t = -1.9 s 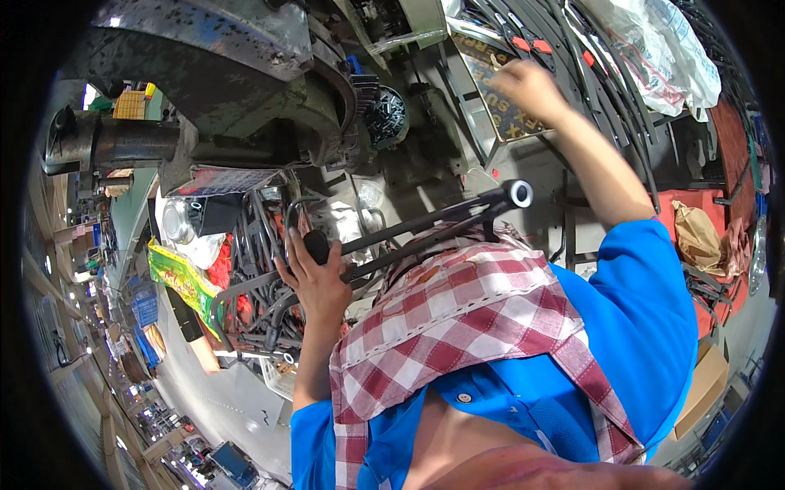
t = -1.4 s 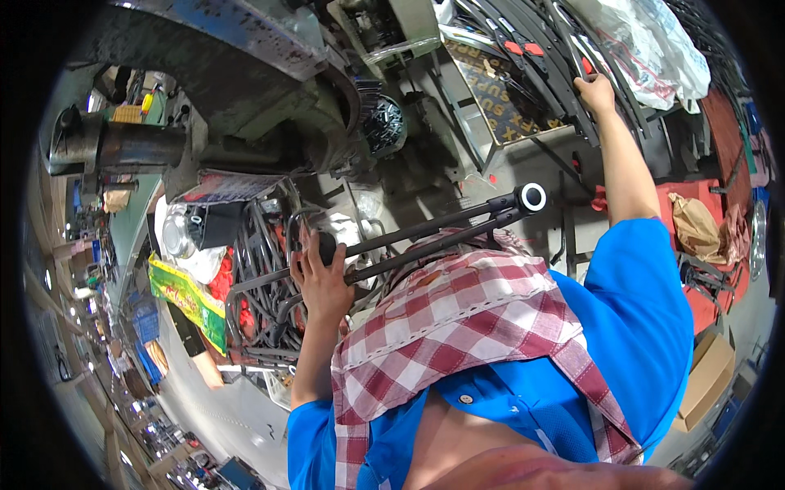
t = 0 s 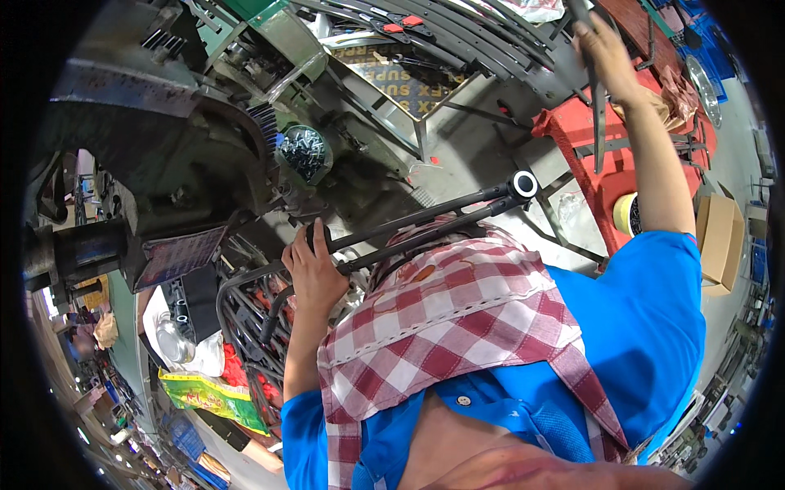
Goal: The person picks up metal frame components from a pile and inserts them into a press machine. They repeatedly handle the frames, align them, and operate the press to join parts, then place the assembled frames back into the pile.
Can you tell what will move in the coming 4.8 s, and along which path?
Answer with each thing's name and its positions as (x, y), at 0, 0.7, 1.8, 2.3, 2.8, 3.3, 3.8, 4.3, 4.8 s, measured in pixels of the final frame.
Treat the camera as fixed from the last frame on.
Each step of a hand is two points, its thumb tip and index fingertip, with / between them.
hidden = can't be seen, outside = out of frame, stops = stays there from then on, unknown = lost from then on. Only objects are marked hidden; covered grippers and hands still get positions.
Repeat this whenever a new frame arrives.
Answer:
black tubular folding frame with white ring: (378, 233) (369, 254) (349, 347) (337, 342) (331, 340) (331, 258) (326, 196) (321, 197) (326, 220)
curved flat dark metal bar: (591, 61) (462, 125) (329, 220) (334, 224) (338, 229) (400, 170) (426, 129) (400, 128) (418, 138)
left hand: (337, 265)/(323, 220) (343, 285)/(310, 247) (356, 366)/(300, 367) (348, 361)/(290, 350) (347, 358)/(279, 341) (320, 282)/(283, 242) (313, 222)/(293, 172) (316, 222)/(286, 176) (325, 249)/(291, 202)
right hand: (580, 26)/(582, 38) (493, 121)/(512, 108) (358, 175)/(340, 143) (367, 181)/(357, 139) (372, 200)/(371, 156) (426, 163)/(448, 137) (460, 127)/(486, 111) (436, 120)/(467, 100) (451, 134)/(475, 108)

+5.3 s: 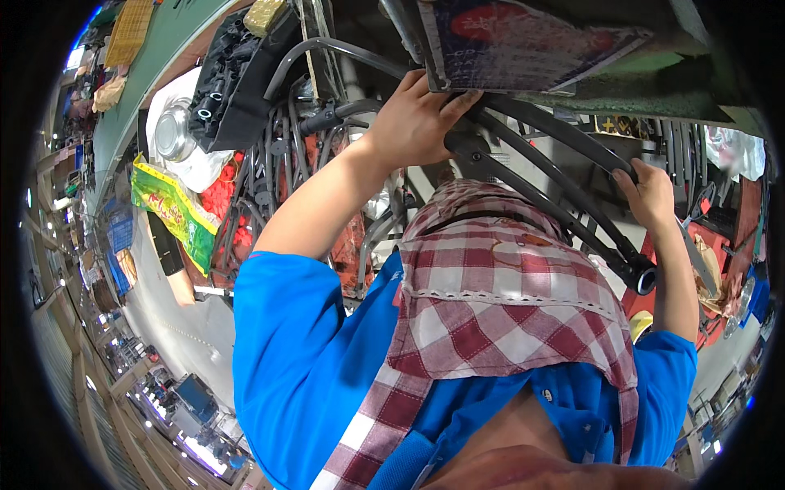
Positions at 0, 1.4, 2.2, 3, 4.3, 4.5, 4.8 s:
black tubular folding frame with white ring: (493, 129) (475, 118) (474, 115) (428, 172) (320, 349) (310, 346) (297, 355)
curved flat dark metal bar: (604, 157) (573, 181) (575, 179) (594, 184) (364, 364) (355, 363) (344, 371)
left hand: (451, 145)/(482, 92) (450, 125)/(473, 87) (427, 114)/(460, 87) (378, 164)/(404, 142) (301, 366)/(282, 364) (295, 372)/(268, 370) (291, 384)/(260, 382)
right hand: (615, 172)/(635, 180) (575, 249)/(595, 182) (577, 253)/(597, 182) (602, 210)/(630, 187) (415, 284)/(438, 297) (388, 253)/(428, 285) (376, 282)/(422, 293)

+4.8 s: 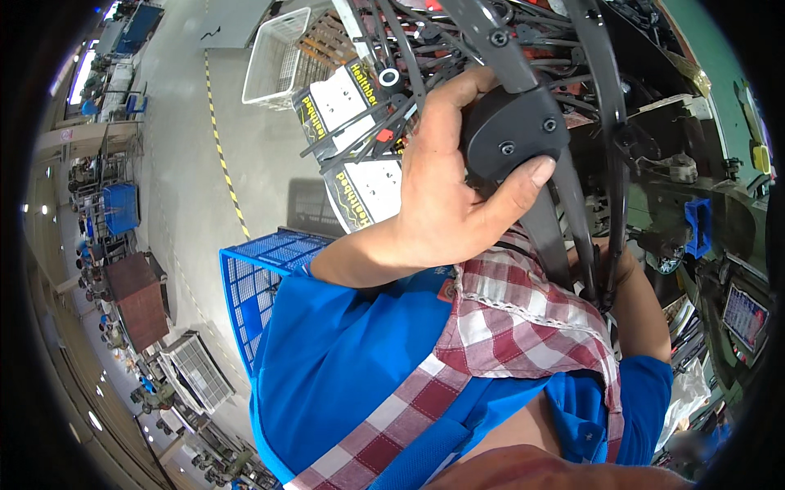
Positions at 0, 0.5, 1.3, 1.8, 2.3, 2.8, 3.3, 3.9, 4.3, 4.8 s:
black tubular folding frame with white ring: (559, 165) (572, 160) (465, 70) (451, 2) (415, 0) (396, 10) (421, 5) stops
curved flat dark metal bar: (549, 251) (566, 244) (533, 130) (514, 64) (434, 51) (421, 71) (427, 70) stops
left hand: (537, 169)/(489, 78) (518, 128)/(510, 66) (466, 89)/(475, 83) (480, 32)/(448, 23) (442, 55)/(424, 37) (419, 75)/(402, 50) (518, 82)/(528, 65) (621, 231)/(630, 231) (618, 274)/(625, 271) (617, 277)/(625, 271)
right hand: (615, 244)/(562, 271) (621, 242)/(566, 263) (580, 257)/(577, 255) (535, 123)/(542, 146) (441, 94)/(445, 105) (555, 152)/(542, 157) (594, 202)/(586, 197) (623, 384)/(622, 382) (625, 402)/(623, 406) (616, 413)/(611, 420)

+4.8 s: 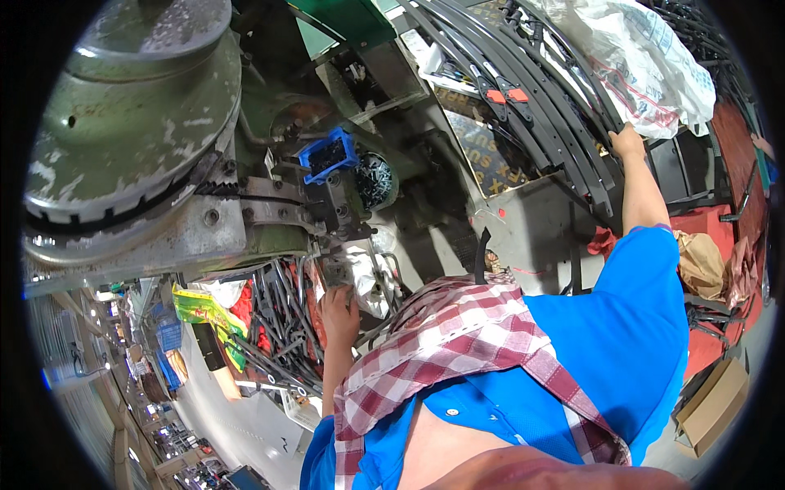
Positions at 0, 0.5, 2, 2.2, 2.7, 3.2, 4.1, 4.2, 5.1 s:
left hand: (354, 301)/(351, 289) (362, 281)/(360, 269) (221, 251)/(215, 248) (228, 255)/(222, 255) (250, 256)/(243, 248) (243, 254)/(235, 251) (285, 298)/(275, 291) (293, 315)/(283, 309) (303, 377)/(303, 386)
right hand: (609, 128)/(625, 127) (604, 137)/(618, 131) (350, 130)/(358, 123) (355, 137)/(366, 137) (395, 199)/(403, 194) (401, 225)/(407, 212) (396, 221)/(392, 210) (390, 219)/(391, 211) (436, 212)/(456, 213)

